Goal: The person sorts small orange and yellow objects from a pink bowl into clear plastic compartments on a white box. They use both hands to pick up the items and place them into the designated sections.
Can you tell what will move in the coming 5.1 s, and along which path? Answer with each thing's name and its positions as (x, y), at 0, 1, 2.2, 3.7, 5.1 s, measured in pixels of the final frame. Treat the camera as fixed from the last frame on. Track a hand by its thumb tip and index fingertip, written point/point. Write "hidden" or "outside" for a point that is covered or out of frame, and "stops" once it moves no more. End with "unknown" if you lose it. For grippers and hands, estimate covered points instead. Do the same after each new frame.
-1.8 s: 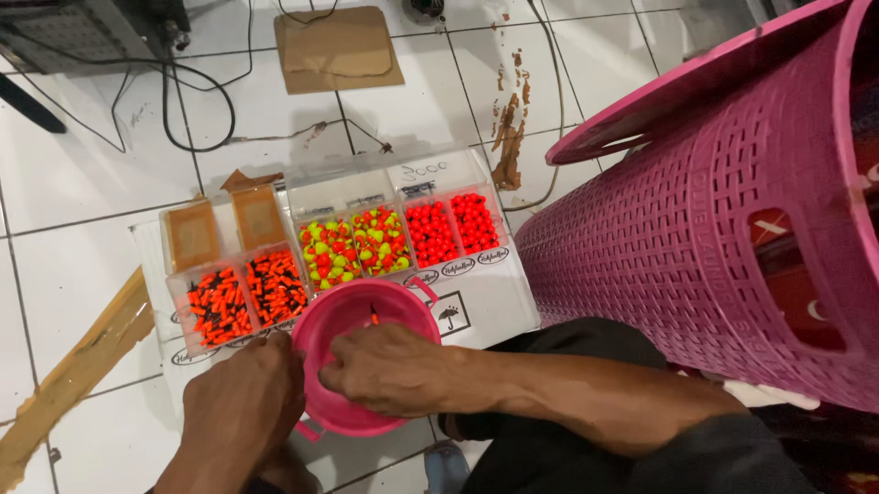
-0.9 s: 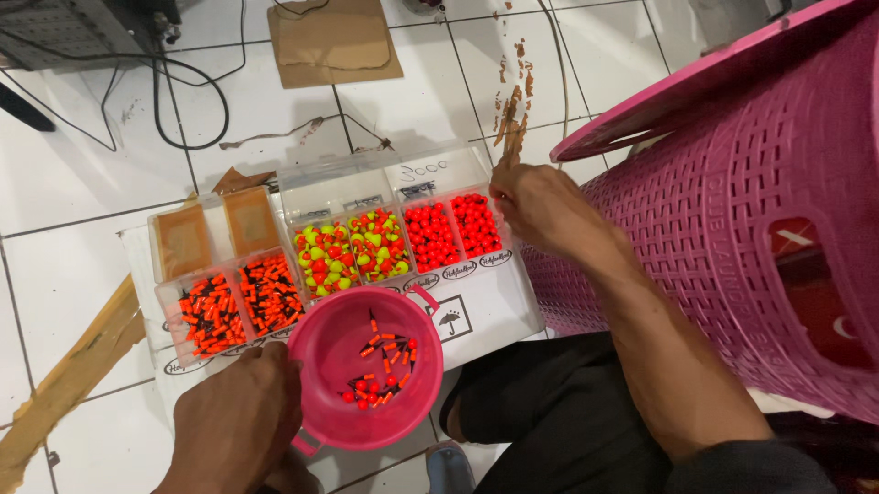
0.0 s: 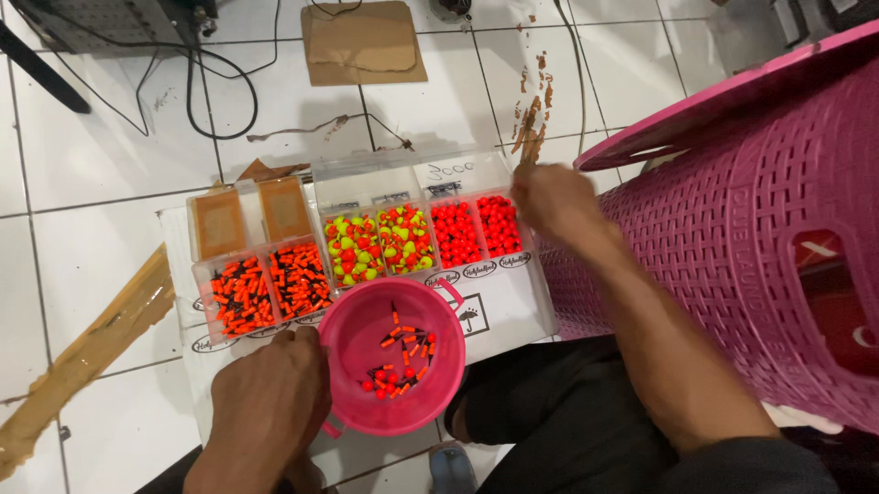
pink plastic bowl with handles: (390, 355) (387, 356) (392, 356) (394, 380) (377, 361)
left hand: (304, 370)/(303, 364) (299, 367)/(304, 358) (326, 344)/(334, 349) (324, 389)/(320, 373) (300, 371)/(305, 360)
right hand: (523, 187)/(522, 205) (520, 204)/(516, 197) (411, 372)/(400, 361) (464, 205)/(466, 220) (424, 241)/(418, 242)

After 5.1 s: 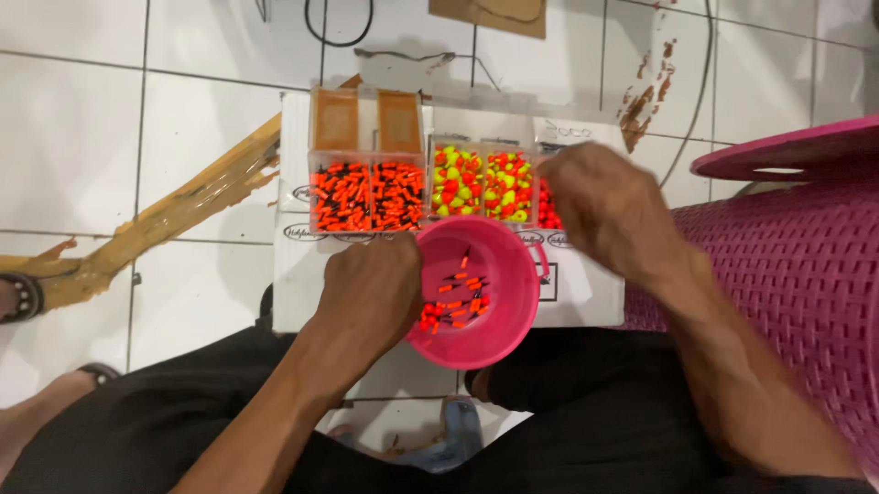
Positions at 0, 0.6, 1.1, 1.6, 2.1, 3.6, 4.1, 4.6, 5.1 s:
left hand: (393, 278)/(396, 270) (400, 277)/(395, 263) (399, 275)/(395, 263) (403, 275)/(400, 261) (418, 272)/(410, 254) (360, 224)/(374, 224) (364, 221)/(378, 218) (365, 217)/(384, 205) (400, 262)/(406, 239)
right hand: (547, 188)/(539, 188) (462, 312)/(455, 313) (468, 291)/(455, 280) (449, 301)/(443, 293) (454, 297)/(450, 284) (476, 220)/(465, 209) (488, 218)/(476, 218) (484, 234)/(486, 241) (468, 277)/(457, 269)

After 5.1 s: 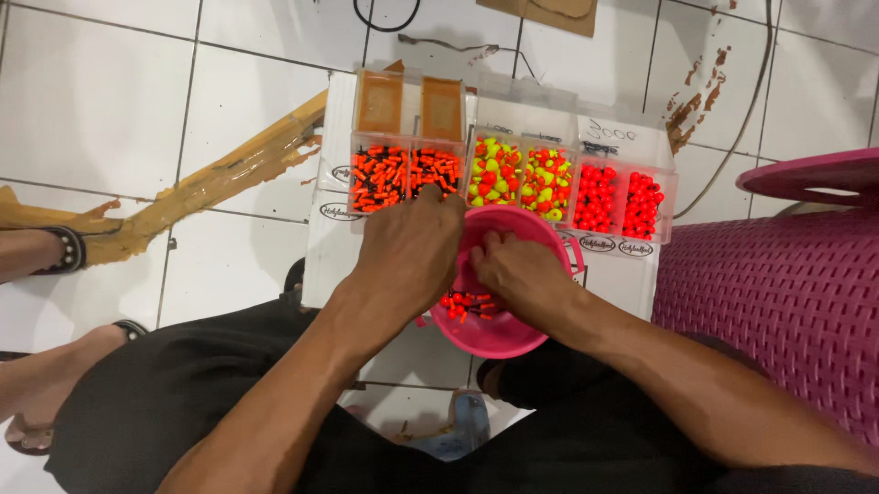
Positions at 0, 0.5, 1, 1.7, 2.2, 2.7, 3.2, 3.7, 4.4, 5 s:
left hand: (437, 248)/(444, 226) (433, 249)/(440, 228) (472, 210)/(474, 215) (424, 197)/(415, 204) (419, 192)/(414, 194) (408, 203)/(408, 205) (452, 230)/(449, 226) (437, 267)/(432, 249) (437, 270)/(434, 243) (434, 263)/(433, 241)
right hand: (498, 271)/(487, 262) (504, 277)/(479, 254) (496, 218)/(491, 188) (529, 183)/(530, 170) (522, 196)/(518, 194) (531, 202)/(525, 203) (502, 279)/(498, 278) (498, 301)/(481, 272) (486, 295)/(477, 286) (500, 316)/(502, 322)

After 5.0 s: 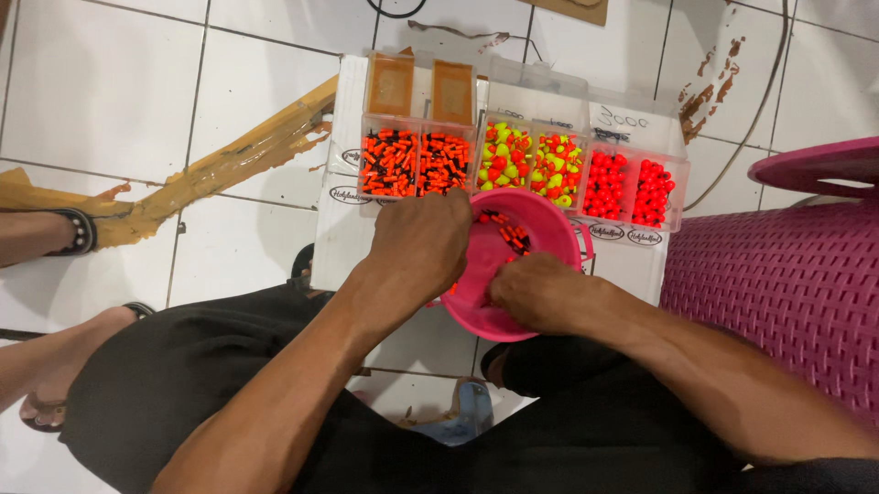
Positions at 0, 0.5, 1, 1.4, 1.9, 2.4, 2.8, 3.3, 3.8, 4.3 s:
left hand: (445, 244)/(444, 222) (444, 243)/(446, 224) (449, 239)/(447, 220) (449, 235)/(449, 222) (451, 233)/(450, 220) (393, 156)/(389, 179) (478, 201)/(492, 211) (384, 174)/(394, 177) (393, 178)/(383, 173) (377, 176)/(375, 173)
right hand: (508, 300)/(510, 306) (489, 291)/(503, 299) (511, 269)/(494, 249) (512, 250)/(500, 238) (469, 262)/(470, 262) (485, 268)/(474, 252) (495, 203)/(498, 204) (502, 192)/(508, 189) (506, 208)/(517, 208) (502, 211)/(512, 211)

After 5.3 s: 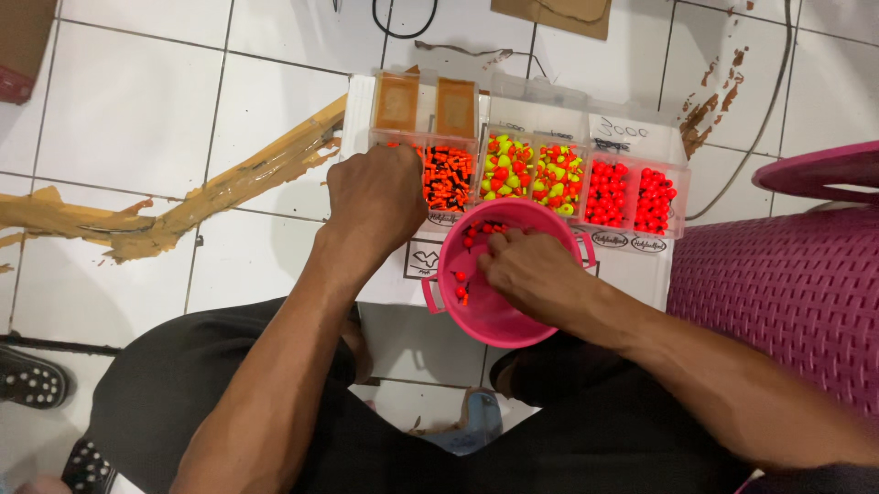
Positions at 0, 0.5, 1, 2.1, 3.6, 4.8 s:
left hand: (399, 194)/(400, 193) (380, 146)/(376, 167) (467, 208)/(478, 221) (395, 184)/(400, 186) (452, 230)/(458, 223) (446, 215)/(456, 216)
right hand: (511, 277)/(502, 270) (503, 268)/(494, 256) (481, 220)/(487, 215) (523, 206)/(523, 212) (468, 290)/(464, 286) (493, 242)/(489, 221)

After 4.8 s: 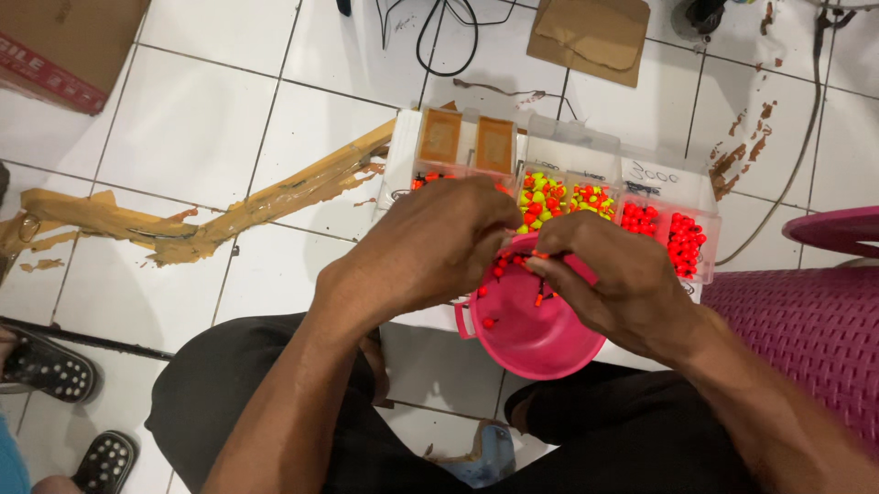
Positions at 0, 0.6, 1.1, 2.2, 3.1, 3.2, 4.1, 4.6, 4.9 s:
left hand: (495, 244)/(502, 246) (436, 181)/(438, 193) (420, 199)/(420, 196) (435, 201)/(432, 203) (447, 213)/(445, 206) (464, 216)/(468, 210) (487, 262)/(491, 250) (471, 192)/(457, 212) (461, 182)/(446, 204)
right hand: (534, 273)/(532, 252) (551, 224)/(546, 212) (552, 254)/(546, 245) (560, 262)/(555, 257) (564, 261)/(563, 257) (554, 271)/(556, 269) (520, 281)/(512, 269) (519, 286)/(514, 276) (515, 291)/(508, 279)

